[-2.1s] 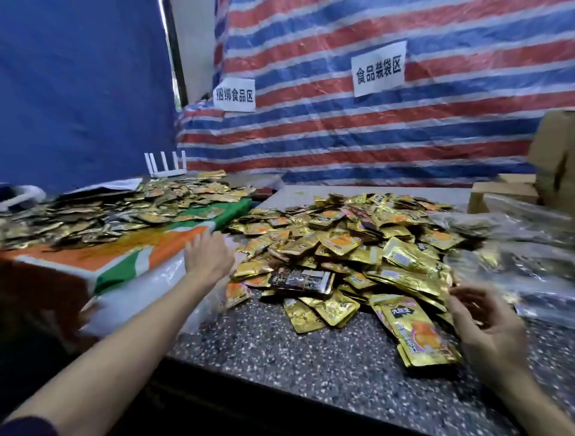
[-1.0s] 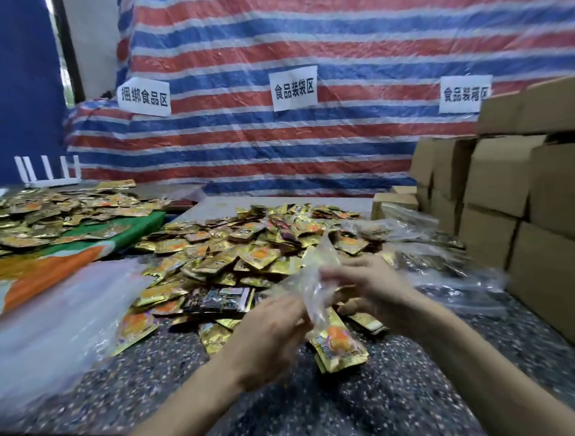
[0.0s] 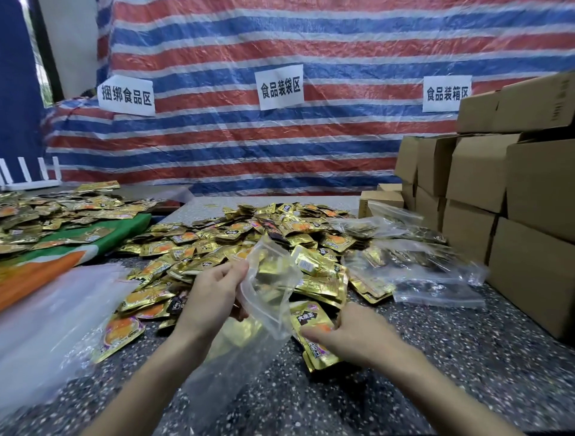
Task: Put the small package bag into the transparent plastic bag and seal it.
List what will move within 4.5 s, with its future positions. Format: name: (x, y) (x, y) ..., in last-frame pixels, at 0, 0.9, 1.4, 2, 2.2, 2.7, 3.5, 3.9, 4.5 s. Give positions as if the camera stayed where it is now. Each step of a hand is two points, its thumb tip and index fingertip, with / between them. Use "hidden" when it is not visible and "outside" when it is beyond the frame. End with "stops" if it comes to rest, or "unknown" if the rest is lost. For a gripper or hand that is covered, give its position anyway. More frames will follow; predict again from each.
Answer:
clear zip bag: (252, 328) (264, 341) (273, 352) (286, 317) (279, 292) (291, 296) (265, 320) (300, 295) (304, 298)
stack of gold snack packets: (314, 334) (333, 243) (316, 269) (294, 326) (288, 322) (289, 333) (284, 357) (302, 334) (307, 323)
stack of gold snack packets: (355, 317) (355, 317) (355, 317) (355, 317) (355, 317) (355, 317) (378, 301) (420, 190) (391, 232)
left hand: (246, 260)/(252, 292) (258, 271)/(264, 301) (280, 254)/(302, 292) (267, 231)/(281, 258) (254, 223)/(254, 259) (254, 231)/(269, 212) (253, 235)/(257, 238) (288, 230)/(303, 222) (288, 224)/(305, 220)
right hand: (297, 332)/(341, 336) (347, 243)/(347, 236) (301, 258)/(312, 266) (299, 249)/(301, 240) (313, 247)/(297, 236) (361, 264)/(350, 262) (363, 319)/(378, 306) (423, 214)/(413, 203) (357, 260)/(355, 222)

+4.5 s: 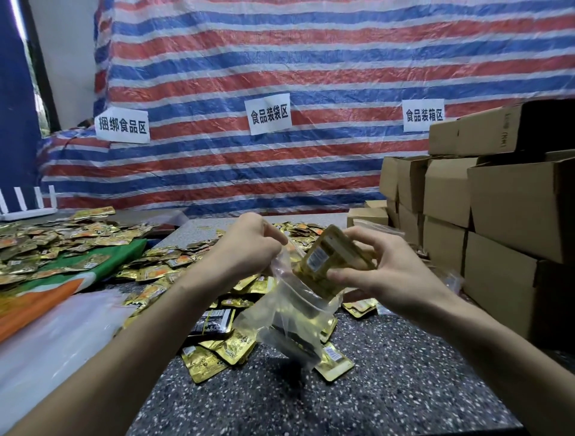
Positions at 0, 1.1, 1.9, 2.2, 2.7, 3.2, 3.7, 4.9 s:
clear zip bag: (287, 315) (282, 297) (297, 310) (299, 312) (301, 313) (299, 308) (304, 305) (392, 233)
stack of gold snack packets: (292, 337) (289, 333) (314, 344) (313, 346) (314, 347) (315, 346) (317, 345) (375, 237)
stack of gold snack packets: (331, 261) (286, 315) (303, 318) (302, 320) (304, 322) (311, 320) (317, 318) (377, 244)
left hand: (271, 248)/(287, 244) (244, 248)/(248, 248) (260, 251)/(251, 240) (265, 251)/(251, 242) (263, 250)/(272, 261) (255, 248)/(267, 252) (261, 244)/(272, 252) (339, 264)/(334, 244)
right hand: (329, 278)/(326, 246) (345, 265)/(329, 253) (314, 253)/(310, 217) (263, 253)/(267, 253) (265, 252)/(272, 253) (324, 257)/(325, 259) (347, 261)/(362, 269) (396, 225)/(397, 230)

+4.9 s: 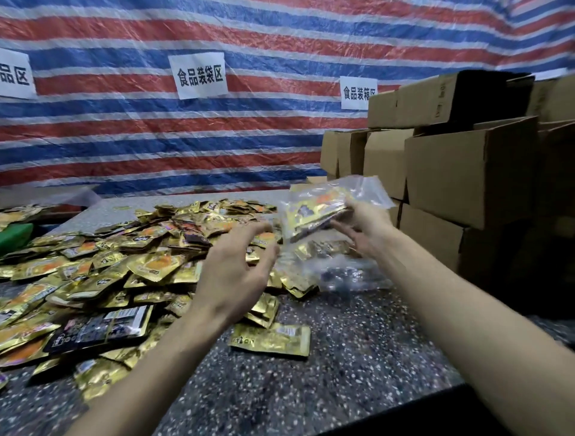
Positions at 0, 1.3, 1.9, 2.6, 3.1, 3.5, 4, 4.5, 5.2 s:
clear zip bag: hidden outside (99, 261) (186, 322) (179, 328) (187, 328) (190, 348) (179, 344) (203, 307)
stack of black and gold snack packets: (101, 328) (101, 328) (101, 328) (101, 328) (101, 328) (101, 328) (122, 327) (95, 238) (185, 370)
left hand: (276, 243)/(271, 220) outside (107, 322)/(115, 318) (182, 375)/(199, 342) (156, 278)/(161, 299) (162, 274)/(183, 298) (124, 332)/(125, 303) (82, 207)/(84, 205) (210, 265)/(202, 217)
right hand: (338, 197)/(339, 204) (203, 326)/(192, 328) (191, 233)/(184, 278) (204, 318)/(214, 329) (237, 290)/(250, 264) (246, 307)/(247, 321) (246, 297)/(252, 307) (227, 312)/(221, 320) (242, 257)/(233, 259)

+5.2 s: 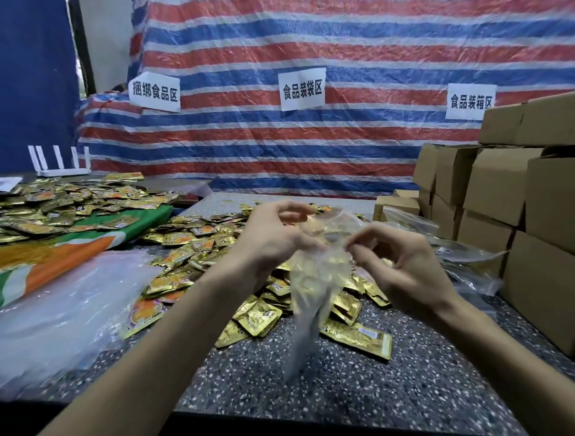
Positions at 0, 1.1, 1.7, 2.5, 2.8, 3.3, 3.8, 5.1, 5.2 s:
clear zip bag: (314, 288) (331, 302) (330, 304) (325, 314) (325, 302) (324, 301) (320, 292) (317, 304) (318, 305)
stack of black and gold snack packets: (307, 328) (335, 346) (334, 348) (325, 353) (327, 349) (319, 337) (310, 334) (297, 335) (297, 337)
stack of gold snack packets: (259, 317) (263, 327) (254, 182) (333, 258) (326, 307) (317, 314) (312, 310) (303, 315) (303, 317)
left hand: (324, 256)/(320, 216) (253, 341)/(276, 307) (241, 190)/(243, 157) (328, 280)/(341, 229) (353, 258)/(338, 253) (301, 248)/(302, 243) (275, 243)/(278, 219) (283, 238)/(271, 226) (283, 239)/(278, 239)
right hand: (349, 254)/(343, 254) (353, 264)/(348, 268) (357, 267)/(347, 271) (355, 260)/(345, 268) (346, 249)/(341, 251) (357, 258)/(349, 252) (367, 237)/(357, 237) (281, 234)/(282, 237) (282, 235)/(284, 238)

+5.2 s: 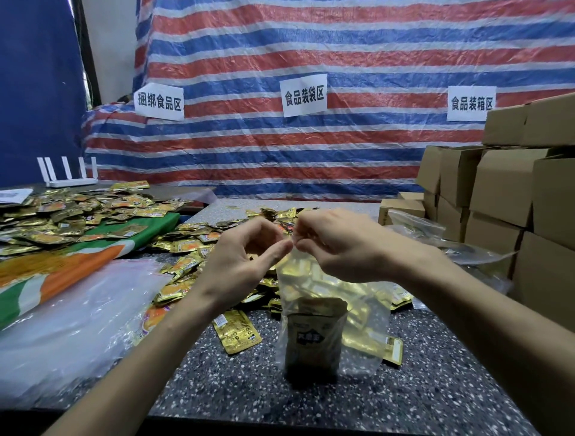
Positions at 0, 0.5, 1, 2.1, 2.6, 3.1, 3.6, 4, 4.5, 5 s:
clear zip bag: (330, 310) (333, 313) (339, 306) (373, 302) (356, 302) (378, 282) (414, 240) (393, 261) stops
stack of black and gold snack packets: (314, 342) (315, 342) (315, 341) (324, 338) (318, 335) (354, 309) hidden hidden hidden hidden
stack of gold snack packets: (316, 322) (318, 321) (317, 322) (327, 318) (323, 315) (358, 296) hidden hidden hidden hidden
left hand: (294, 245)/(289, 245) (296, 246)/(298, 256) (286, 240)/(290, 253) (294, 238)/(301, 256) (295, 233)/(301, 249) (344, 227)/(340, 206) (379, 251)/(378, 236) (297, 273)/(300, 276) (104, 326)/(95, 317) (115, 263)/(111, 274)
right hand: (293, 242)/(294, 244) (291, 247)/(297, 249) (344, 254)/(346, 255) (418, 271)/(419, 277) (389, 290)/(385, 259) (390, 269)/(377, 263) (426, 231)/(424, 224) (350, 277)/(345, 272) (315, 321)/(313, 319) (315, 305)/(316, 303)

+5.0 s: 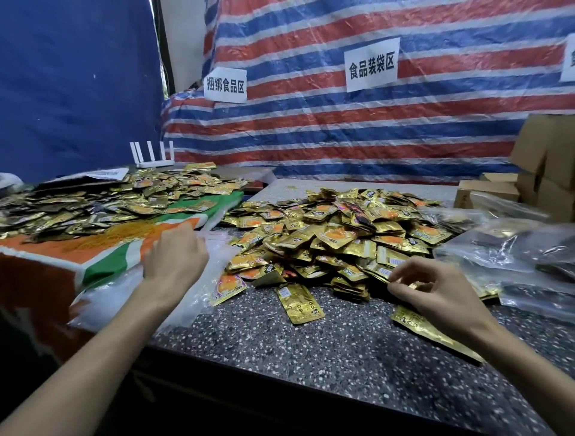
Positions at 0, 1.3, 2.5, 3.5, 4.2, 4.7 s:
clear zip bag: (198, 261) (369, 325) (448, 303) (408, 283) (468, 299) (480, 321)
stack of gold snack packets: (394, 259) (394, 259) (417, 267) (420, 219) (455, 335) (484, 353)
left hand: (197, 232)/(194, 241) (383, 281)/(393, 300) (412, 262)/(411, 248) (420, 250)/(411, 225) (399, 267)/(400, 266) (418, 278)/(414, 287)
right hand: (387, 288)/(388, 286) (420, 302)/(396, 243) (518, 282)/(520, 285) (456, 255)/(454, 254) (486, 249)/(486, 246) (499, 249)/(502, 250)

